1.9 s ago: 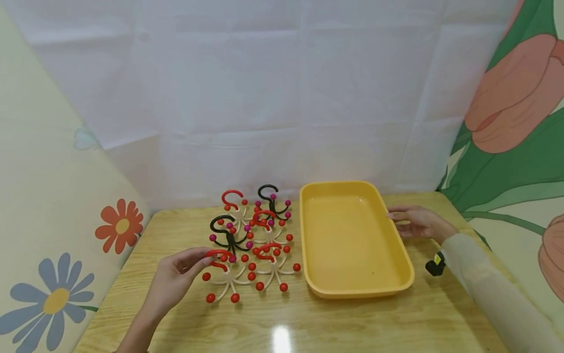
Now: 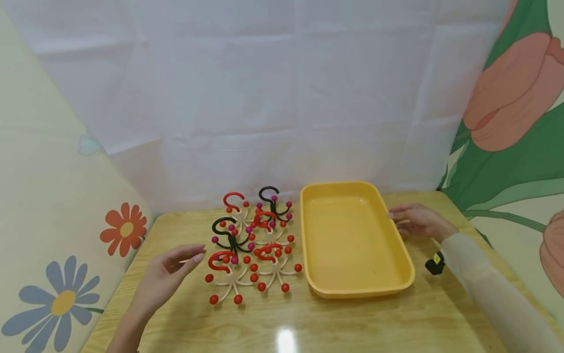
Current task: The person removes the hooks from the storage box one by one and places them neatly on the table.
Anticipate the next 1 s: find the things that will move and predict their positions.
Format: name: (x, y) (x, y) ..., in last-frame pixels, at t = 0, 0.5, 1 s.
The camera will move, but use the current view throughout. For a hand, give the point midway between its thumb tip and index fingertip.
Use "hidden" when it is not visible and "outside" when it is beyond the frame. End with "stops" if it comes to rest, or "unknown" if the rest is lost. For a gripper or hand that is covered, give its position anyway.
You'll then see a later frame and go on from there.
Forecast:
left hand: (188, 248) (170, 236) (164, 218)
right hand: (368, 211) (369, 205) (376, 184)

